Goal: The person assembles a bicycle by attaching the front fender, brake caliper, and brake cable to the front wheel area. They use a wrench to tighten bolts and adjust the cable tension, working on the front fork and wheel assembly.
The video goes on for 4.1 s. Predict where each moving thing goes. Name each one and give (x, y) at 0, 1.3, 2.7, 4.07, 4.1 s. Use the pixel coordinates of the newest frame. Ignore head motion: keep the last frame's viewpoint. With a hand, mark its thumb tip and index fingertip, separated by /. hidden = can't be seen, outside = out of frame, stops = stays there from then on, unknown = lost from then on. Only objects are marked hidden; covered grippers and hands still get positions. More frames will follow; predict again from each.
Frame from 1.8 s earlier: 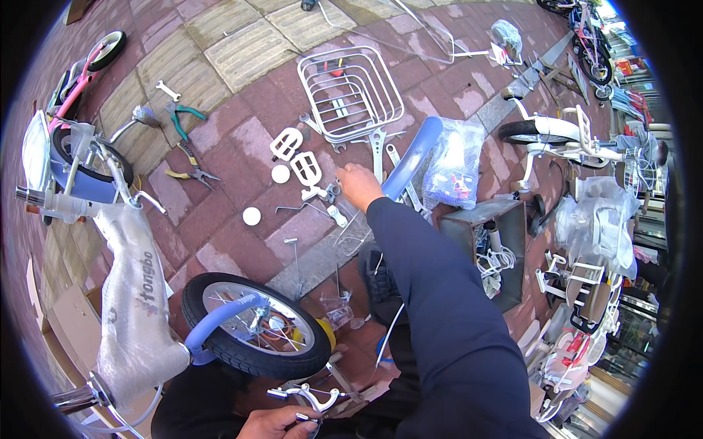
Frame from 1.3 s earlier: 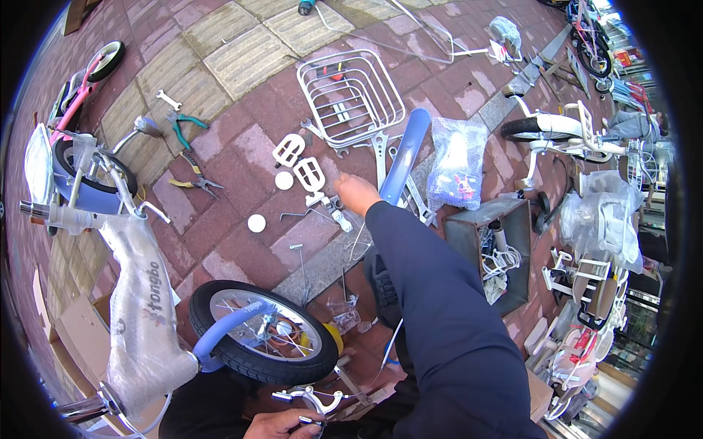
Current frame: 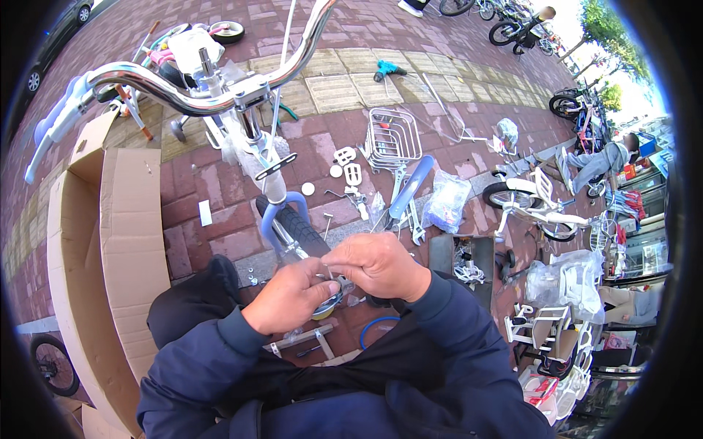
white brake caliper with cable: (333, 283) (339, 277) (321, 251) stops
L-shaped hex key: (337, 194) (336, 193) (333, 217) (323, 219) (324, 219)
left hand: (334, 285)/(332, 283) (341, 284)/(342, 283) (305, 226)/(312, 241) (303, 232)/(306, 246) (303, 232)/(305, 245)
right hand: (336, 268)/(328, 263) (345, 204)/(345, 206) (338, 235)/(334, 220) stops

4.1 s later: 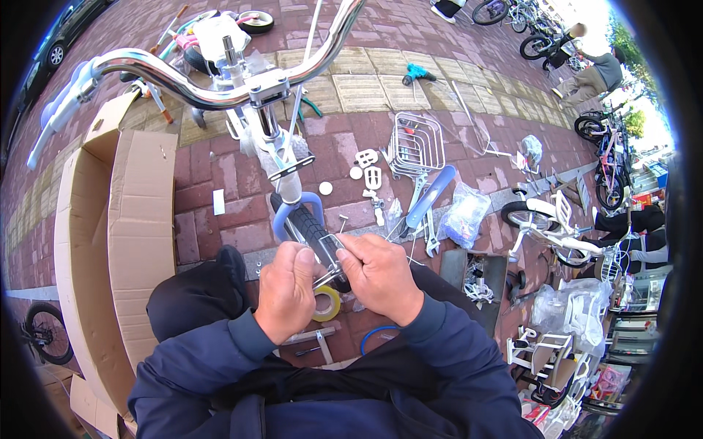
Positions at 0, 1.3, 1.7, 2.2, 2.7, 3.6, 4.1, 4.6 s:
white brake caliper with cable: (324, 274) (332, 263) (327, 256) (328, 264) (327, 261) (318, 257) (318, 244) (338, 232)
L-shaped hex key: (330, 241) (337, 236) (333, 231) (336, 236) (337, 237) (325, 236) (319, 221) hidden
left hand: (307, 249)/(309, 261) (324, 251)/(313, 246) (312, 233)/(302, 230) (317, 232)/(309, 226) (313, 228)/(311, 234) (293, 225)/(291, 229) (298, 222)/(296, 224) (312, 233)/(311, 236)
right hand: (342, 254)/(340, 236) (351, 261)/(351, 237) (346, 269)/(347, 238) (344, 276)/(353, 241) (344, 271)/(346, 233) (334, 277)/(339, 238) (340, 267)/(344, 239) (343, 241)/(326, 246)

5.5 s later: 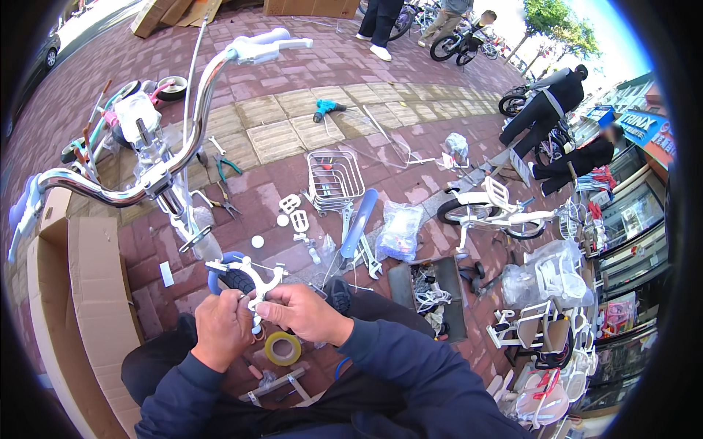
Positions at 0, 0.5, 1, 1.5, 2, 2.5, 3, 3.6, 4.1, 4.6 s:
white brake caliper with cable: (257, 284) (260, 286) (267, 286) (264, 284) (262, 299) (250, 296) (246, 283) (230, 274) stops
left hand: (249, 301)/(242, 300) (246, 297)/(243, 296) (243, 294)/(248, 282) (242, 297)/(251, 289) (246, 292)/(251, 288) (228, 283)/(227, 275) (224, 273)/(220, 261) (234, 288)/(218, 261) (238, 279)/(218, 259) (242, 280)/(218, 260)
right hand: (257, 307)/(252, 311) (261, 310)/(256, 308) (266, 302)/(274, 312) (265, 300)/(276, 307) (266, 296)/(269, 312) (252, 280)/(256, 294) (248, 273)/(249, 285) (230, 268)/(238, 288) (230, 284)/(244, 288) (240, 279)/(247, 270)

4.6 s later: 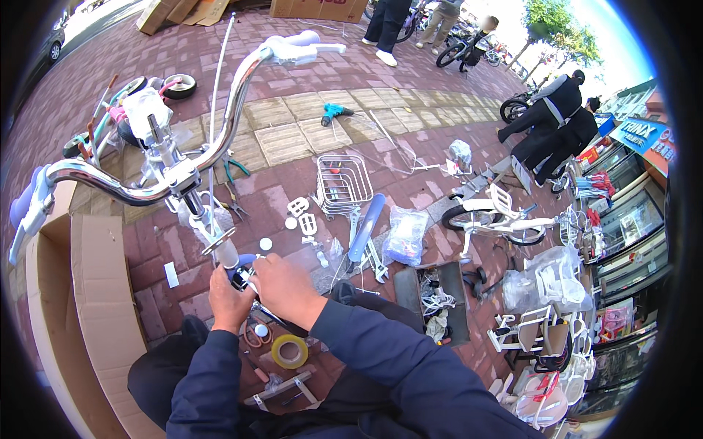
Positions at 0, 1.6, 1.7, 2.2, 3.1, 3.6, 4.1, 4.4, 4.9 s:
white brake caliper with cable: (244, 278) (254, 274) (254, 275) (250, 275) (255, 250) stops
blue front fender: (367, 227) (367, 227) (367, 227) (367, 227) (367, 227) (367, 227) (358, 235) (356, 232) (350, 227)
lavender child's bicycle with wrapped frame: (224, 249) (229, 252) (229, 253) (231, 253) (221, 244) (213, 240) (230, 238) stops
left hand: (253, 282)/(229, 262) (252, 286)/(245, 283) (248, 283)/(240, 282) (247, 281)/(226, 265) (248, 269)/(227, 255) (241, 264)/(216, 261) (236, 303)/(225, 287) (256, 315)/(244, 295) (292, 328)/(279, 297)
right hand: (254, 282)/(261, 273) (268, 283)/(275, 278) (266, 284)/(273, 279) (259, 287)/(264, 276) (391, 214)/(393, 216) (383, 236)/(386, 239) (347, 263)/(351, 271) (358, 267)/(359, 269) (417, 258)/(412, 263)

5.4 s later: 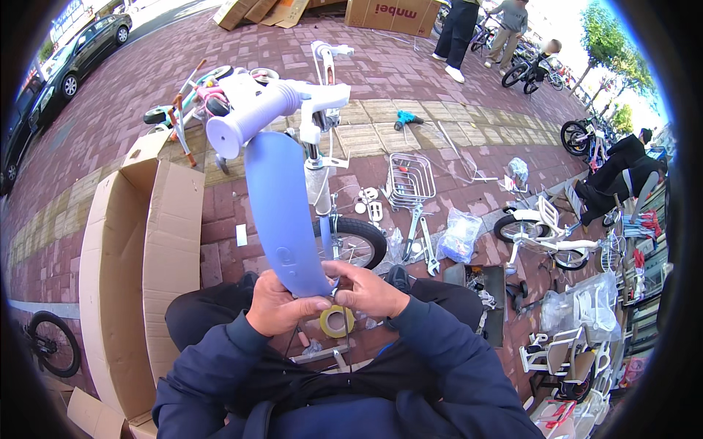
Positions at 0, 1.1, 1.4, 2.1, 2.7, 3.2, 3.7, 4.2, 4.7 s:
blue front fender: (286, 225) (317, 281) (322, 283) (318, 295) (324, 300) (322, 280) (282, 242) (286, 232) (310, 231)
left hand: (324, 304)/(321, 279) (332, 309)/(333, 290) (335, 320)/(337, 305) (332, 323)/(332, 308) (332, 326)/(335, 309) (318, 306)/(309, 271) (253, 251)/(257, 238) (256, 238)/(256, 227) (285, 247)/(287, 234)
right hand: (331, 291)/(316, 267) (325, 279)/(326, 257) (331, 291)/(337, 272) (327, 287)/(334, 283) (334, 289)/(343, 287) (337, 270)/(347, 273) (364, 227)/(369, 233) (353, 232)/(359, 229) (342, 235)/(344, 226)

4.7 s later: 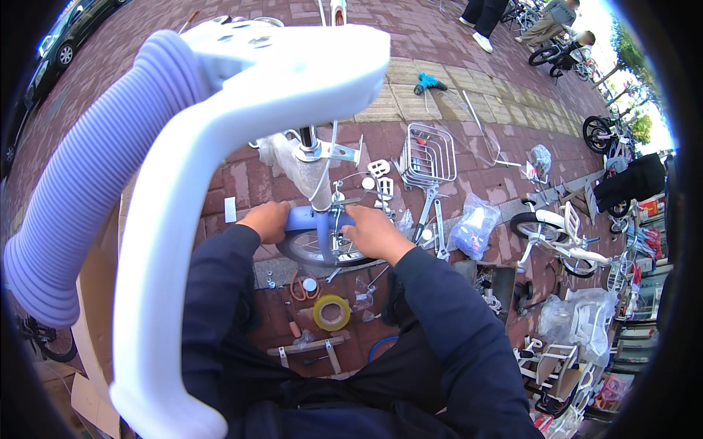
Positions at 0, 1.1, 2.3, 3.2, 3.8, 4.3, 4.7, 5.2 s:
blue front fender: (308, 218) (326, 217) stops
small metal nut: hidden hidden hidden hidden hidden (381, 248) (356, 296) hidden
left hand: (278, 232)/(280, 215) (267, 240)/(260, 229) (263, 277)/(260, 277) (304, 292)/(300, 267) (317, 317)/(319, 284) (333, 306)/(337, 288) (347, 296)/(354, 288) (301, 213)/(303, 213)
right hand: (345, 227)/(349, 214) (382, 274)/(390, 269) (402, 349)/(410, 331) (446, 246)/(444, 244) (392, 219)/(393, 218) (388, 252)/(379, 248) (362, 300)/(357, 292) (337, 260)/(337, 251)

